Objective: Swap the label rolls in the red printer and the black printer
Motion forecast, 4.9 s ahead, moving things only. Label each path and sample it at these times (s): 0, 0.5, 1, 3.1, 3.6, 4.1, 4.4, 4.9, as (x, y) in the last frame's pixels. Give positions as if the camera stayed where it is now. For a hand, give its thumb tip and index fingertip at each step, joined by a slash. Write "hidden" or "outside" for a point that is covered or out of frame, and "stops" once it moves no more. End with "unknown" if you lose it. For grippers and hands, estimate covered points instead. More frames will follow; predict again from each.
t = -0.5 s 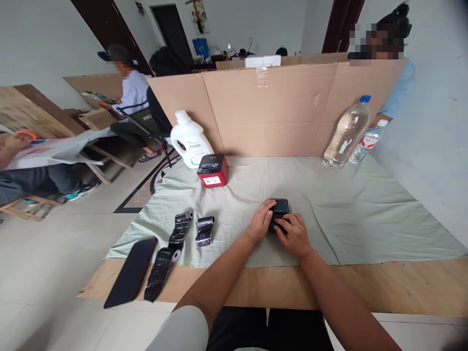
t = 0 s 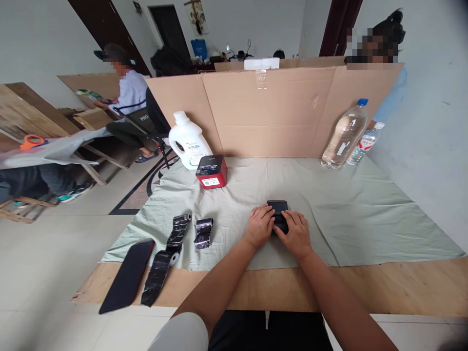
small black label printer: (278, 214) (275, 215) (310, 185) (337, 181) stops
red label printer with black lid: (211, 172) (211, 172) (211, 172) (276, 212) stops
left hand: (273, 218)/(277, 211) (266, 218)/(271, 209) (279, 237)/(280, 223) (260, 216)/(258, 208) (258, 214)/(262, 197) (258, 217)/(266, 200) (261, 215)/(260, 190) (266, 203)/(270, 196)
right hand: (276, 225)/(281, 213) (268, 226)/(281, 209) (303, 196)/(315, 182) (289, 238)/(291, 218) (287, 216)/(283, 211) (282, 220)/(294, 205) (282, 220)/(292, 204) (293, 223)/(289, 208)

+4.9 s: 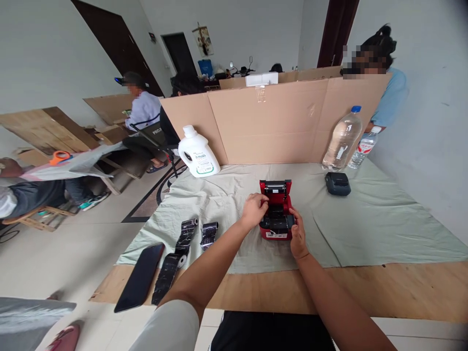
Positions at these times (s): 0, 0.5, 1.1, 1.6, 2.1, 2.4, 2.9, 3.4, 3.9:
black label roll with long tail: (187, 233) (187, 233) (187, 233) (187, 233) (174, 232) (189, 233) (263, 222) (274, 216) (274, 215)
black label roll with long tail: (276, 212) (277, 212) (267, 208) (193, 246) (175, 230) stops
left hand: (268, 206)/(272, 200) (281, 212)/(281, 212) (267, 208)/(270, 203) (195, 244)/(201, 236) (179, 225)/(187, 219) (189, 230)/(197, 222) (265, 217)/(271, 213) (278, 214)/(278, 210) (263, 185)/(264, 178)
right hand: (294, 225)/(290, 211) (294, 223)/(290, 210) (287, 225)/(288, 211) (286, 225)/(288, 211) (286, 225)/(288, 211) (286, 225)/(288, 211) (279, 227)/(292, 208) (278, 231)/(274, 225) (279, 231)/(276, 227)

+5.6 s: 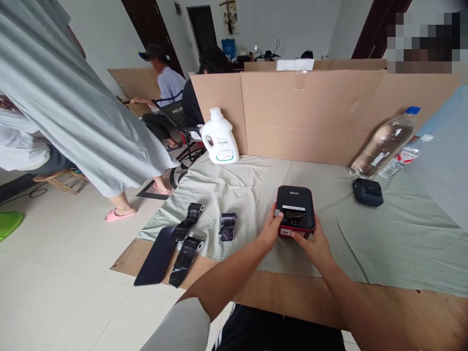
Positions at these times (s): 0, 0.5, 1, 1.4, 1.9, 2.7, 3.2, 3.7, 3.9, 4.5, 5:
small black label printer: (368, 192) (368, 192) (368, 192) (364, 185) (344, 202) (300, 220) (300, 217) stops
red label printer with black lid: (295, 211) (242, 171) stops
left hand: (281, 211)/(278, 200) (232, 169)/(235, 165) (223, 170)/(223, 169) (288, 212)/(287, 200) (300, 234)/(300, 220) (285, 213)/(288, 201) (290, 214)/(299, 201) (288, 214)/(295, 197) (288, 216)/(298, 199) (288, 215)/(294, 195) (296, 200)/(292, 193)
right hand: (292, 229)/(308, 208) (239, 185)/(249, 168) (255, 187)/(261, 172) (350, 187)/(368, 179) (340, 208)/(354, 196) (294, 232)/(298, 218) (294, 231)/(299, 218) (294, 231)/(301, 219) (294, 231)/(302, 219) (291, 231)/(302, 213) (304, 222)/(316, 204)

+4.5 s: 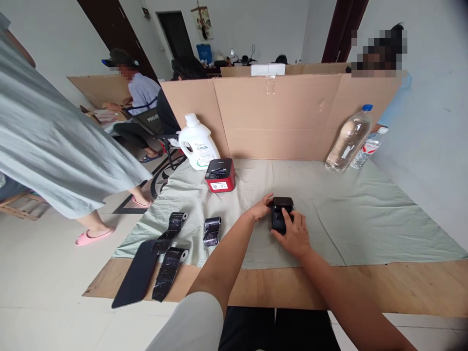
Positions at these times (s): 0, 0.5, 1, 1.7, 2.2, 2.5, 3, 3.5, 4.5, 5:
white label roll with dark tail: hidden (282, 207) (289, 208) (281, 202) (275, 200) (210, 260) (199, 261) stops
small black label roll: (212, 231) (212, 231) (212, 231) (212, 231) (212, 231) (212, 231) (214, 230) (284, 207) (282, 212) (282, 213)
left hand: (271, 213)/(275, 193) (277, 197)/(274, 191) (285, 212)/(287, 210) (280, 209)/(281, 202) (275, 207)/(277, 198) (208, 268)/(218, 259) (214, 226)/(220, 219) (281, 207)/(283, 199) (275, 205)/(271, 197) (263, 190)/(269, 186)
right hand: (274, 227)/(283, 209) (284, 217)/(294, 199) (285, 218)/(293, 205) (277, 225)/(290, 203) (277, 225)/(287, 206) (277, 225)/(288, 204) (277, 224)/(287, 204) (282, 223)/(292, 202) (285, 221)/(286, 210) (290, 215)/(291, 208)

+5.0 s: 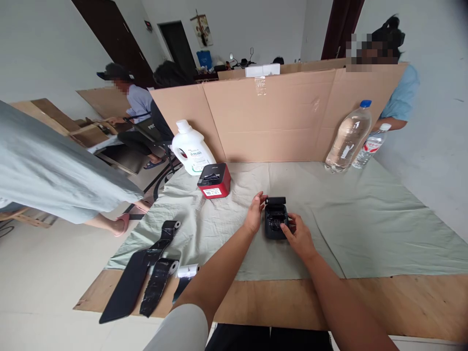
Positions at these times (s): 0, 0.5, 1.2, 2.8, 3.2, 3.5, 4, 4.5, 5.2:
small black label printer: (276, 219) (276, 221) (275, 220) (339, 183) stops
red label printer with black lid: (214, 180) (214, 180) (214, 180) (213, 180) (228, 182) (270, 204) (277, 214) stops
left hand: (256, 196)/(263, 191) (269, 213)/(269, 206) (257, 209)/(260, 205) (191, 178)/(193, 176) (213, 183)/(216, 179) (252, 207)/(250, 199) (259, 213)/(256, 203) (262, 218)/(265, 202) (262, 216)/(266, 195)
right hand: (283, 223)/(286, 214) (280, 225)/(281, 211) (264, 231)/(281, 211) (227, 188)/(232, 179) unknown

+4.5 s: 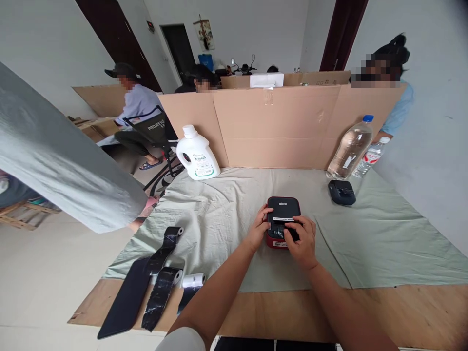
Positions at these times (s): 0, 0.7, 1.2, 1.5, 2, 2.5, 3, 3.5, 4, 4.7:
black label roll with long tail: hidden hidden (285, 219) (286, 221) (284, 219) (195, 249) (192, 251) stops
black label roll with long tail: (171, 239) (171, 239) (171, 239) (171, 239) (171, 239) (172, 240) (173, 241) (246, 256) (280, 219) (284, 222)
left hand: (269, 226)/(272, 210) (270, 225)/(273, 204) (276, 198)/(271, 188) (281, 211)/(283, 210) (287, 220)/(285, 212) (203, 239)/(209, 234) (172, 242)/(182, 230) (251, 253)/(263, 238) (286, 219)/(286, 210) (270, 196)/(274, 196)
right hand: (287, 228)/(287, 226) (288, 232)/(287, 227) (296, 240)/(294, 224) (297, 239)/(296, 224) (297, 237)/(295, 224) (297, 238)/(294, 225) (296, 236)/(294, 224) (291, 233)/(297, 221) (289, 240)/(284, 235) (285, 240)/(283, 234)

